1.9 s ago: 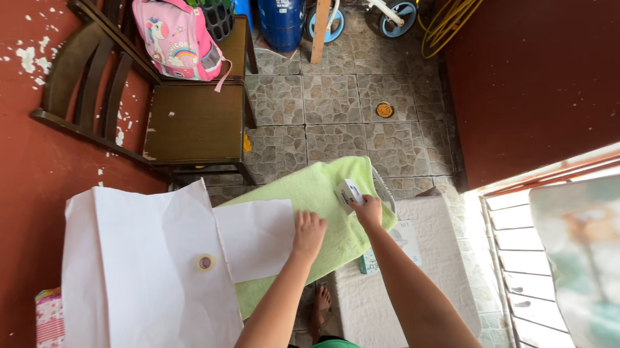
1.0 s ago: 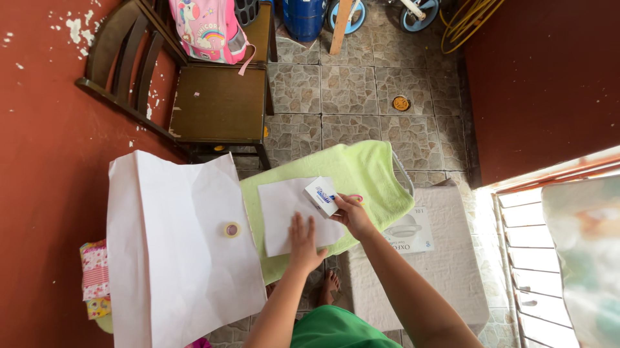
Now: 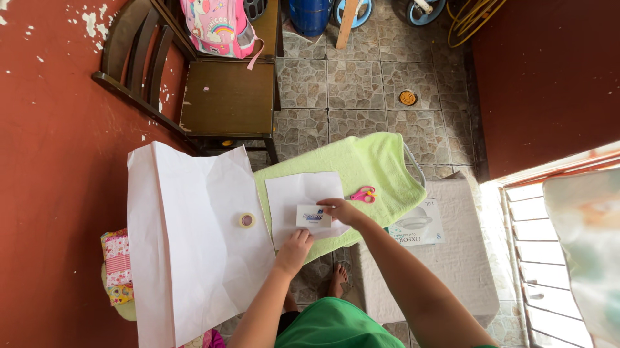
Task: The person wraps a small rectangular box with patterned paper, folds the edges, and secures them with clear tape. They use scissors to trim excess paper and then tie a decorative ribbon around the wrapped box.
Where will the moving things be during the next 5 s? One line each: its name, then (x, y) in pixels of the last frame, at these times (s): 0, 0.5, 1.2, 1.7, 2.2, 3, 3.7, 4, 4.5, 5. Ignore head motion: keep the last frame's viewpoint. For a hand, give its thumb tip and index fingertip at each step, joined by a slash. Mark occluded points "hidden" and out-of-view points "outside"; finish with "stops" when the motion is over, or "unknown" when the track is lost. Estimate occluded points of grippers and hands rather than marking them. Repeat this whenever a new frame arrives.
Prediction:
left hand: (306, 246)/(309, 241) (275, 211)/(277, 210) (303, 234)/(287, 225) (309, 234)/(299, 220) (310, 236)/(313, 221) (306, 228)/(302, 204) (306, 225)/(306, 212) stops
right hand: (324, 209)/(319, 204) (315, 223)/(316, 217) (316, 220)/(321, 218) (319, 220)/(323, 216) (321, 220)/(324, 218) (318, 222)/(315, 215) (326, 237)/(326, 235) (318, 243)/(319, 236) (313, 235)/(320, 236) (328, 231)/(334, 222)

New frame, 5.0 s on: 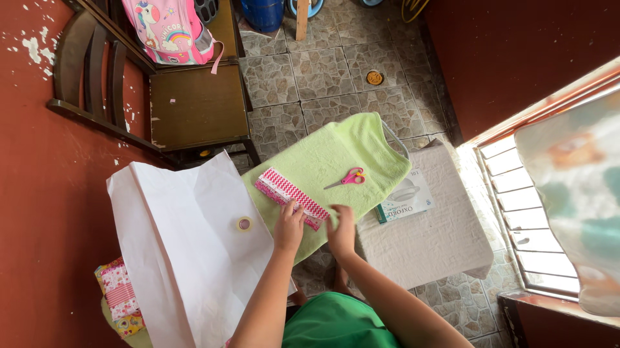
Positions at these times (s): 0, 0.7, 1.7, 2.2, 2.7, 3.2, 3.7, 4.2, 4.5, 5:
pink-handled scissors: (348, 178) (348, 178) (348, 178) (348, 178) (348, 178) (348, 178) (352, 181) (335, 228) (327, 232) (324, 231)
roll of clear tape: (243, 224) (246, 224) (287, 218) (287, 216) (284, 220) (285, 219) (286, 220) (289, 222) stops
left hand: (305, 216)/(302, 208) (258, 231)/(239, 216) (295, 225)/(283, 207) (297, 213)/(287, 223) (297, 215)/(286, 228) (295, 215)/(289, 220) (294, 212)/(290, 221) stops
right hand: (329, 219)/(333, 208) (304, 220)/(298, 211) (296, 213)/(297, 212) (305, 205)/(306, 203) (300, 207)/(304, 205) (302, 210)/(304, 193) (360, 184)/(358, 177) (330, 227)/(335, 236) (325, 234)/(334, 243) (321, 234)/(327, 241)

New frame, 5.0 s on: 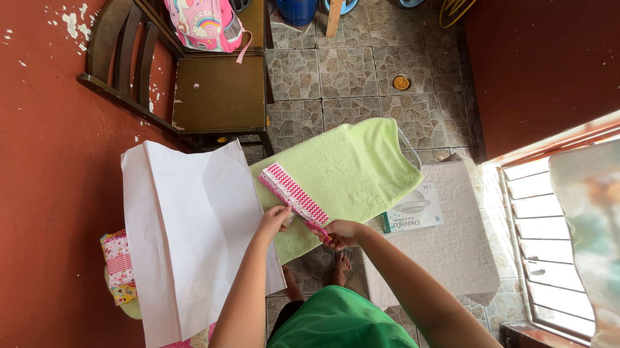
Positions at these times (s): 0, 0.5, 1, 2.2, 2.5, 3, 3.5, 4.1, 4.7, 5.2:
pink-handled scissors: (318, 229) (312, 228) (309, 226) (341, 190) stops
roll of clear tape: (287, 219) (285, 219) (284, 219) (280, 220) (293, 209) (296, 207) (284, 210) (255, 214) (259, 224) (262, 233)
left hand: (289, 207)/(290, 212) (287, 208)/(289, 213) (286, 209)/(288, 214) (279, 212)/(281, 211) (293, 209)/(294, 205) (305, 212)/(300, 199) (297, 210)/(286, 208) (263, 214)/(255, 207) (273, 222)/(265, 207) (295, 232)/(297, 214)
right hand: (315, 232)/(321, 240) (312, 231)/(318, 238) (310, 231)/(307, 233) (347, 197)/(352, 193) (303, 208)/(305, 204) (307, 202)/(308, 200) (303, 200)/(304, 197) (312, 203)/(308, 180) (334, 227)/(319, 206) (334, 222)/(315, 204)

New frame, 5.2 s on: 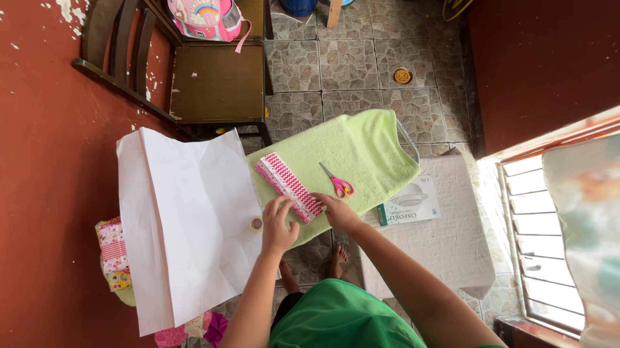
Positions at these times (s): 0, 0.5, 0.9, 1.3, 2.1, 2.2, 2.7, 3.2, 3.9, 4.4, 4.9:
pink patterned wrapping paper piece: (289, 188) (291, 188) (293, 183) (293, 181) stops
left hand: (290, 223)/(293, 205) (299, 225)/(286, 201) (294, 212)/(286, 192) (297, 210)/(292, 196) (302, 209)/(302, 205) (301, 206)/(300, 204) (299, 216)/(296, 198) (300, 214)/(301, 202) stops
right hand: (330, 213)/(312, 195) (324, 209)/(311, 197) (313, 204)/(308, 191) (310, 207)/(311, 194) (316, 208)/(308, 205) (316, 209)/(308, 204) (312, 212)/(313, 197) (309, 209)/(309, 201) (315, 226)/(310, 220) (305, 220)/(312, 219) (310, 231)/(302, 220)

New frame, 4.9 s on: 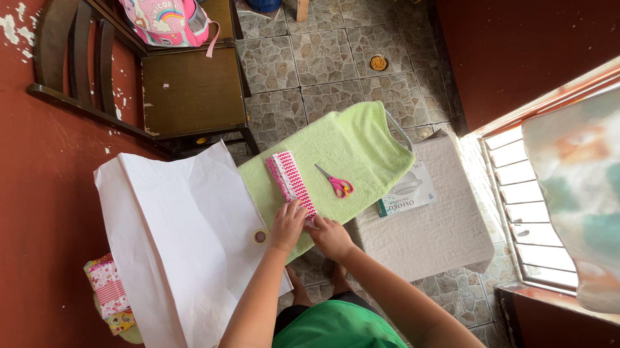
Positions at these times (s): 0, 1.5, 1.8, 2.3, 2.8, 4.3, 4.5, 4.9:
pink-handled scissors: (336, 183) (336, 183) (336, 183) (336, 183) (332, 181) (286, 212) (288, 206) (300, 186)
roll of clear tape: (260, 236) (260, 236) (260, 236) (260, 236) (260, 236) (264, 221) (270, 219) (293, 216)
left hand: (304, 218)/(306, 210) (306, 221)/(308, 217) (308, 219)/(307, 218) (305, 220)/(305, 212) (306, 220)/(304, 211) (271, 224)/(271, 214) (276, 220)/(275, 211) (295, 220)/(292, 203)
right hand: (315, 238)/(306, 228) (315, 216)/(315, 220) (323, 218)/(320, 203) (312, 219)/(309, 210) (324, 200)/(323, 197) (281, 230)/(288, 202) (282, 224)/(288, 199) (305, 204)/(308, 183)

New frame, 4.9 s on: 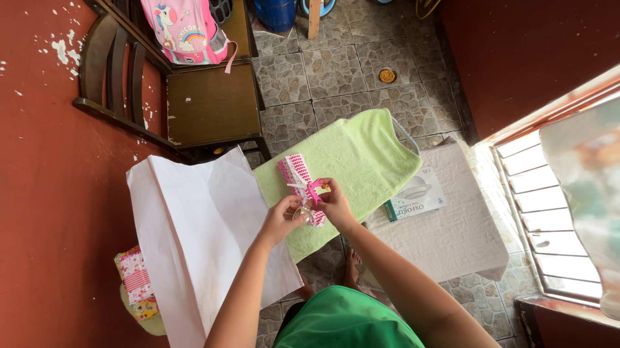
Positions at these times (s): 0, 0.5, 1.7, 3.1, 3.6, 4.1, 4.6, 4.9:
pink-handled scissors: (310, 188) (321, 186) (323, 195) (337, 210) (336, 209) (339, 198) (345, 180) (346, 186)
roll of clear tape: (303, 214) (312, 208) (312, 207) (308, 213) (309, 212) (318, 213) (329, 213) (325, 212)
left hand: (305, 217)/(303, 201) (318, 213)/(316, 204) (318, 214)/(311, 190) (310, 214)/(317, 197) (311, 214)/(319, 196) (319, 222)/(320, 187) (330, 220)/(324, 181) (329, 219)/(319, 180)
right hand: (315, 202)/(317, 182) (327, 199)/(330, 179) (320, 213)/(320, 186) (342, 222)/(354, 217) (342, 221)/(352, 216) (348, 213)/(350, 196) (351, 189)/(355, 178) (341, 188)/(341, 181)

